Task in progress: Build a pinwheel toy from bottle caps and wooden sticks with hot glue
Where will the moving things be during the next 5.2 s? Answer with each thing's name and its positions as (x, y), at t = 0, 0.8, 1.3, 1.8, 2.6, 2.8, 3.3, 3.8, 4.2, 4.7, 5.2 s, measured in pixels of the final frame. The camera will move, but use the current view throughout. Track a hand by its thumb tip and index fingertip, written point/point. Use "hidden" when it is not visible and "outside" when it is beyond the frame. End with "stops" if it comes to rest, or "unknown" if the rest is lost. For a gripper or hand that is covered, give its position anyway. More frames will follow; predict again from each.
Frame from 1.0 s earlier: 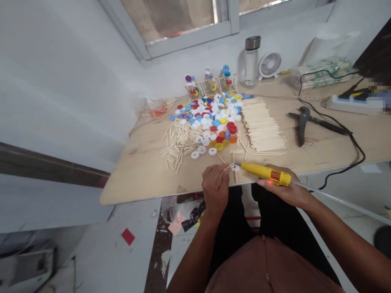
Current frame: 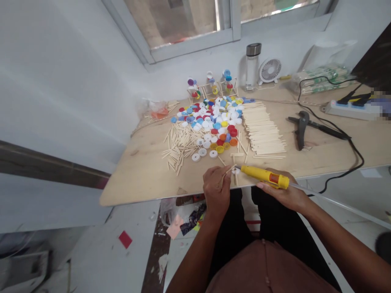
yellow hot glue gun: (265, 176) (266, 175) (284, 161) (312, 132) stops
short wooden stick: (229, 169) (229, 169) (224, 170) (229, 178) (239, 184) (240, 184) (245, 183) (243, 168) stops
short wooden stick: (228, 171) (229, 171) (223, 171) (228, 179) (237, 186) (238, 186) (239, 187) (227, 171) (229, 170) stops
left hand: (229, 174)/(232, 167) (228, 173)/(232, 168) (222, 174)/(226, 169) (223, 180)/(231, 176) (236, 186)/(243, 184) (238, 186)/(242, 183) (239, 190)/(242, 188) (225, 178)/(230, 172) (227, 173)/(234, 169) stops
right hand: (257, 184)/(259, 183) (258, 183)/(260, 182) (276, 167)/(282, 168) (314, 138)/(317, 135) (318, 141)/(318, 135) (276, 178)/(272, 175) (244, 185)/(245, 185) (247, 170)/(247, 172) (247, 169)/(243, 171) stops

